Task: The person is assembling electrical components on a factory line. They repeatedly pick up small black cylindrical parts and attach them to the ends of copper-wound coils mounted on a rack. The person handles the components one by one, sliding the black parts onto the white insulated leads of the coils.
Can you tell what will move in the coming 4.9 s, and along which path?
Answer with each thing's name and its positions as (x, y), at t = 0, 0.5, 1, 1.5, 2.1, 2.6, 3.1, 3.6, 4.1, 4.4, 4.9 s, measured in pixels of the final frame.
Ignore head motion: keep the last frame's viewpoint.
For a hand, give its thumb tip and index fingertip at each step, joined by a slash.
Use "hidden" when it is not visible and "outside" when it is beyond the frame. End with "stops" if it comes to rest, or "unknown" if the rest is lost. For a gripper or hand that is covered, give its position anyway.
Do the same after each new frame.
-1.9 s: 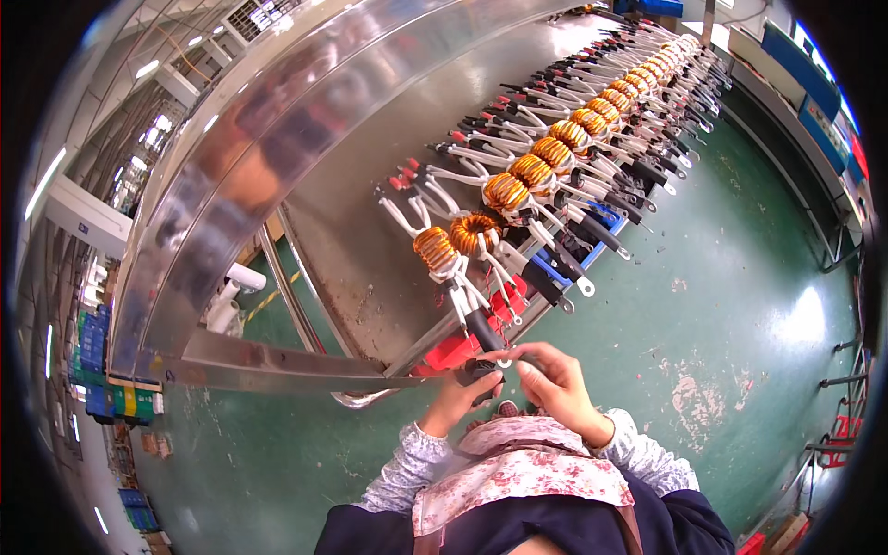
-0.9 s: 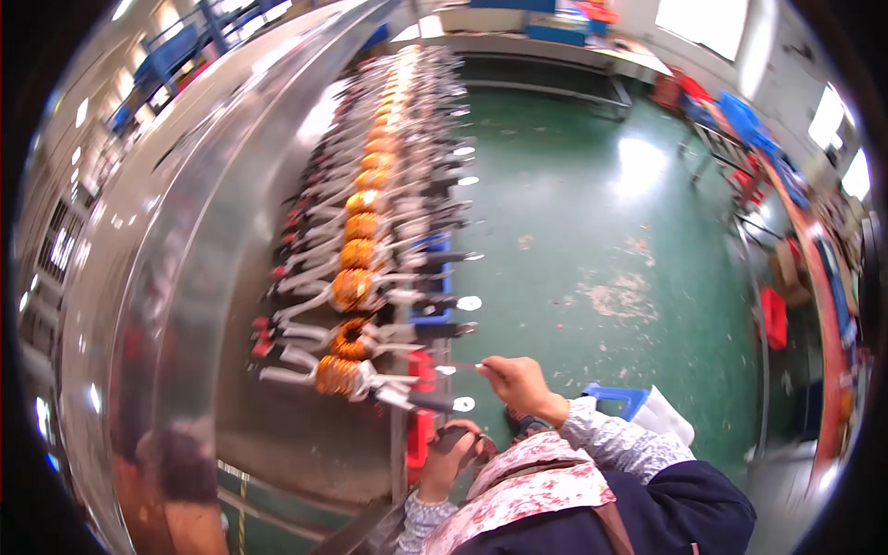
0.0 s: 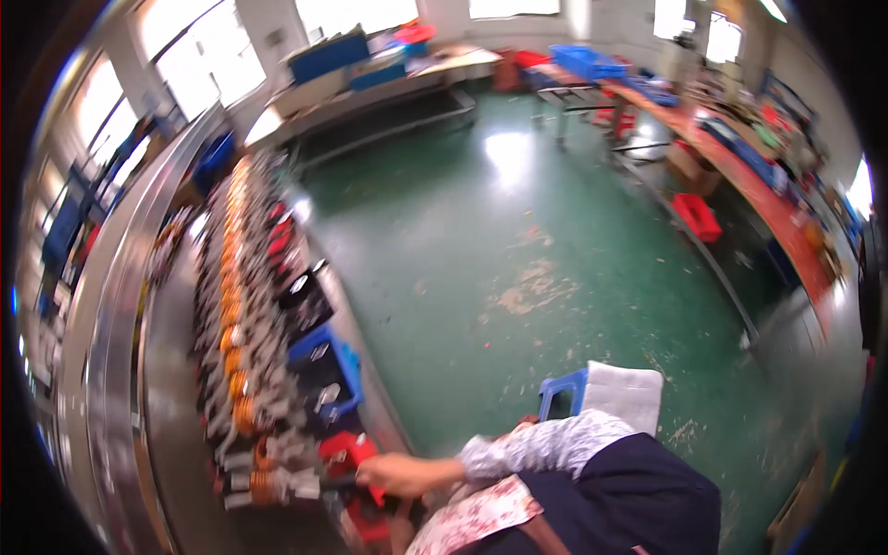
left hand: (408, 491)/(412, 491) (402, 502)/(408, 495) (388, 501)/(397, 501) (390, 500)/(400, 496) (391, 508)/(397, 503) (391, 509)/(395, 504) (399, 497)/(398, 487) (398, 494)/(407, 490) (399, 495)/(406, 492) (399, 491)/(407, 488) (403, 488)/(409, 482)
right hand: (363, 479)/(366, 481) (364, 478)/(373, 492) (337, 479)/(344, 497) (333, 482)/(344, 502) (327, 482)/(331, 496) (352, 512)/(352, 512) (379, 508)/(364, 504) (345, 446)/(354, 470) (351, 462)/(367, 476) (350, 446)/(364, 467) (354, 455)/(368, 468)

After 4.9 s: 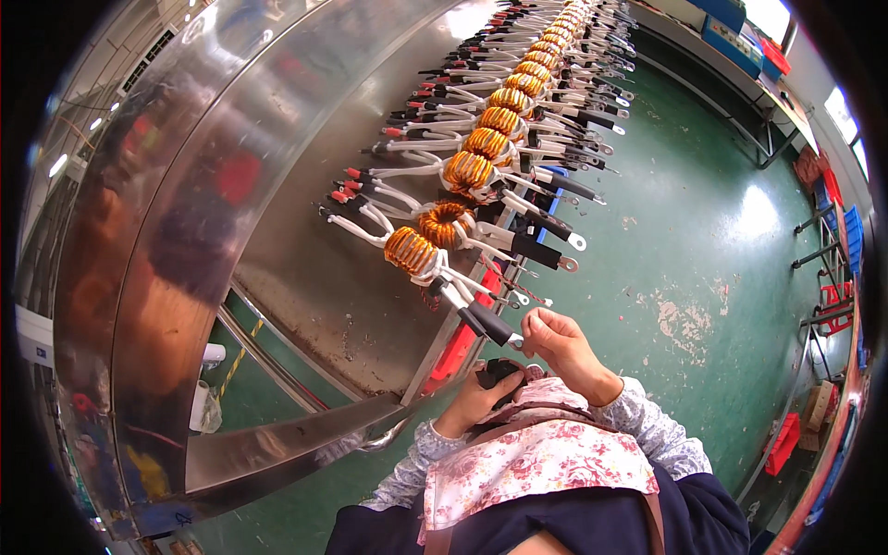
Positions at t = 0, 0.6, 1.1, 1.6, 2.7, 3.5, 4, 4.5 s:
bunch of black sleeves: (499, 375) (499, 375) (511, 378) (506, 385) (486, 370) (485, 374) (501, 374) (517, 378)
thin black sleeve: hidden hidden (513, 319) (493, 300) (489, 298) stops
left hand: (521, 375)/(526, 374) (519, 376)/(525, 375) (533, 373)/(538, 373) (527, 377)/(533, 373) (509, 364)/(514, 346) (506, 365)/(515, 351) (520, 373)/(522, 364) (541, 380)/(540, 353)
right hand: (534, 315)/(528, 336) (536, 309)/(521, 336) (519, 300)/(511, 330) (501, 288)/(499, 318) (494, 288)/(498, 314) (485, 282)/(488, 301) (503, 370)/(489, 359) (524, 362)/(515, 358)

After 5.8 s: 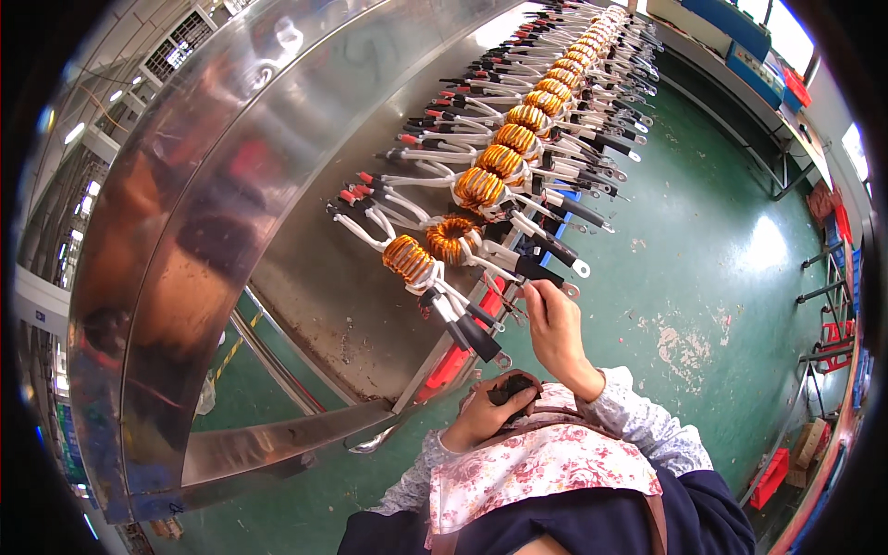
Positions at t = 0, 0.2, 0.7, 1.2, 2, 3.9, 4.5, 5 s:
bunch of black sleeves: (513, 391) (511, 390) (509, 391) (511, 391) (516, 390) (502, 402) (532, 395) (531, 387)
left hand: (531, 392)/(538, 386) (530, 391)/(536, 387) (529, 389)/(534, 387) (532, 390)/(536, 390) (536, 389)/(540, 388) (520, 405)/(525, 406) (550, 399)/(554, 400) (550, 386)/(553, 384)
right hand: (529, 290)/(527, 293) (519, 302)/(528, 305) (520, 296)/(525, 311) (520, 283)/(521, 300) (541, 333)/(525, 346) (513, 303)/(509, 328) (509, 308)/(500, 317) (510, 304)/(500, 318)

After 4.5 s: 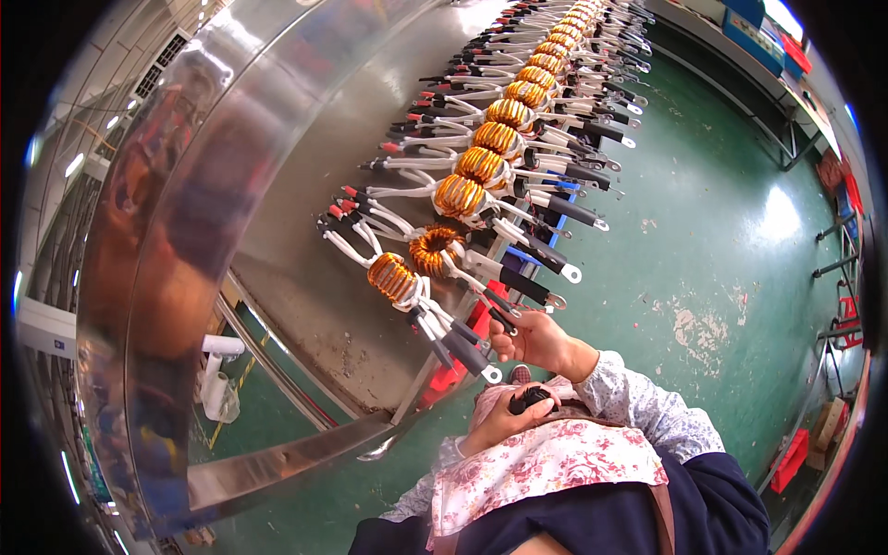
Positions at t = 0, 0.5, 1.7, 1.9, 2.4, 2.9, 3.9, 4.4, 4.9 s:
bunch of black sleeves: (531, 401) (529, 393) (584, 343) (587, 342) (587, 346) (583, 332) (577, 339) stops
wide black sleeve: (547, 257) (547, 257) (547, 257) (547, 257) (547, 254) (547, 257) (533, 248) (525, 243) (531, 250)
left hand: (549, 405)/(554, 405) (548, 393)/(552, 389) (602, 337)/(605, 333) (604, 331)/(605, 330) (606, 347)/(603, 343) (606, 331)/(601, 323) (598, 334)/(598, 330) stops
right hand: (503, 314)/(494, 324) (505, 310)/(495, 325) (617, 338)/(624, 338) (623, 296)/(628, 302) (570, 279)/(563, 289) (574, 268)/(564, 288) (542, 246)/(539, 268) (535, 239)/(536, 267) (536, 238)/(532, 258)

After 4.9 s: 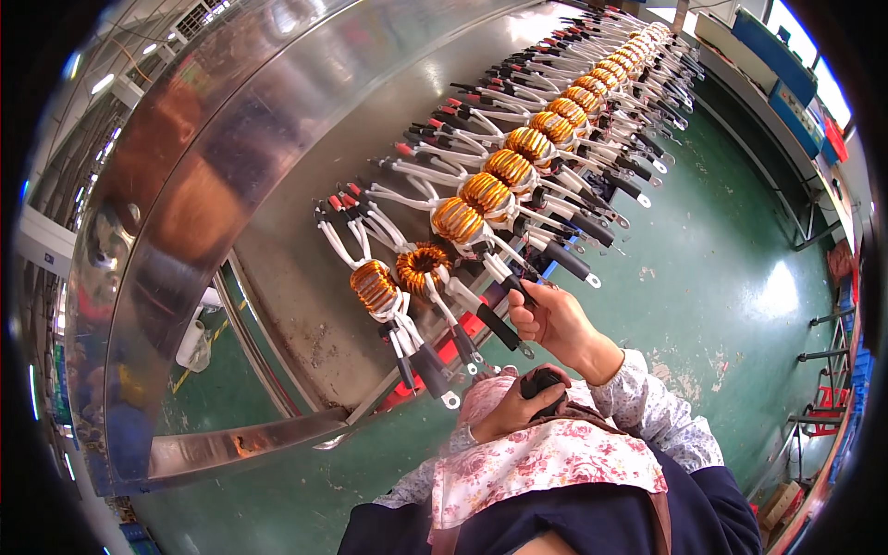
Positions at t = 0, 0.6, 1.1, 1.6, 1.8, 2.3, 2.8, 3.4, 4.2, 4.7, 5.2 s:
thin black sleeve: hidden hidden hidden (576, 360) hidden hidden hidden hidden hidden hidden (556, 290)
right hand: (525, 280)/(516, 299) (544, 374)/(543, 359) (562, 365)/(559, 354) (578, 351)/(578, 336) (574, 362)/(574, 352) (576, 371)/(566, 357) (575, 362)/(562, 352) (577, 376)/(569, 360) (572, 371)/(563, 355) (588, 319)/(566, 329) (569, 289)/(549, 308)

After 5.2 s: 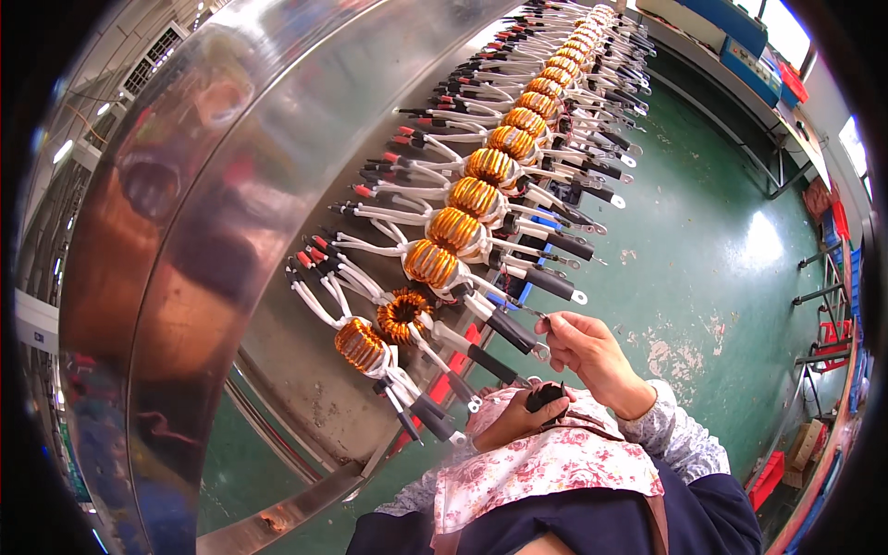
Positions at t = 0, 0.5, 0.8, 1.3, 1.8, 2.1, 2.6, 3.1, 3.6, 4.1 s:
bunch of black sleeves: (545, 398) (549, 405) (550, 401) (558, 379) (565, 381) (558, 379) (570, 381) (562, 379) (568, 379) (559, 372)
thin black sleeve: (544, 321) (521, 307) stops
wide black sleeve: (549, 283) (549, 283) (549, 283) (549, 283) (549, 283) (549, 283) (542, 278) (541, 277) (534, 277) (528, 277)
left hand: (570, 402)/(570, 400) (571, 408)/(574, 404) (569, 402)/(566, 398) (573, 379)/(575, 377) (582, 379)/(582, 376) (571, 374)/(577, 372) (590, 375)/(596, 377) (583, 373)/(590, 374) (587, 372)/(592, 371) (571, 355)/(582, 363)
right hand: (556, 315)/(539, 336) (530, 298)/(523, 328) (530, 298)/(533, 324) (546, 308)/(532, 336) (526, 300)/(521, 320) (570, 343)/(560, 342) (571, 275)/(552, 303) (560, 273)/(549, 304) (542, 272)/(538, 305) (539, 269)/(544, 291)

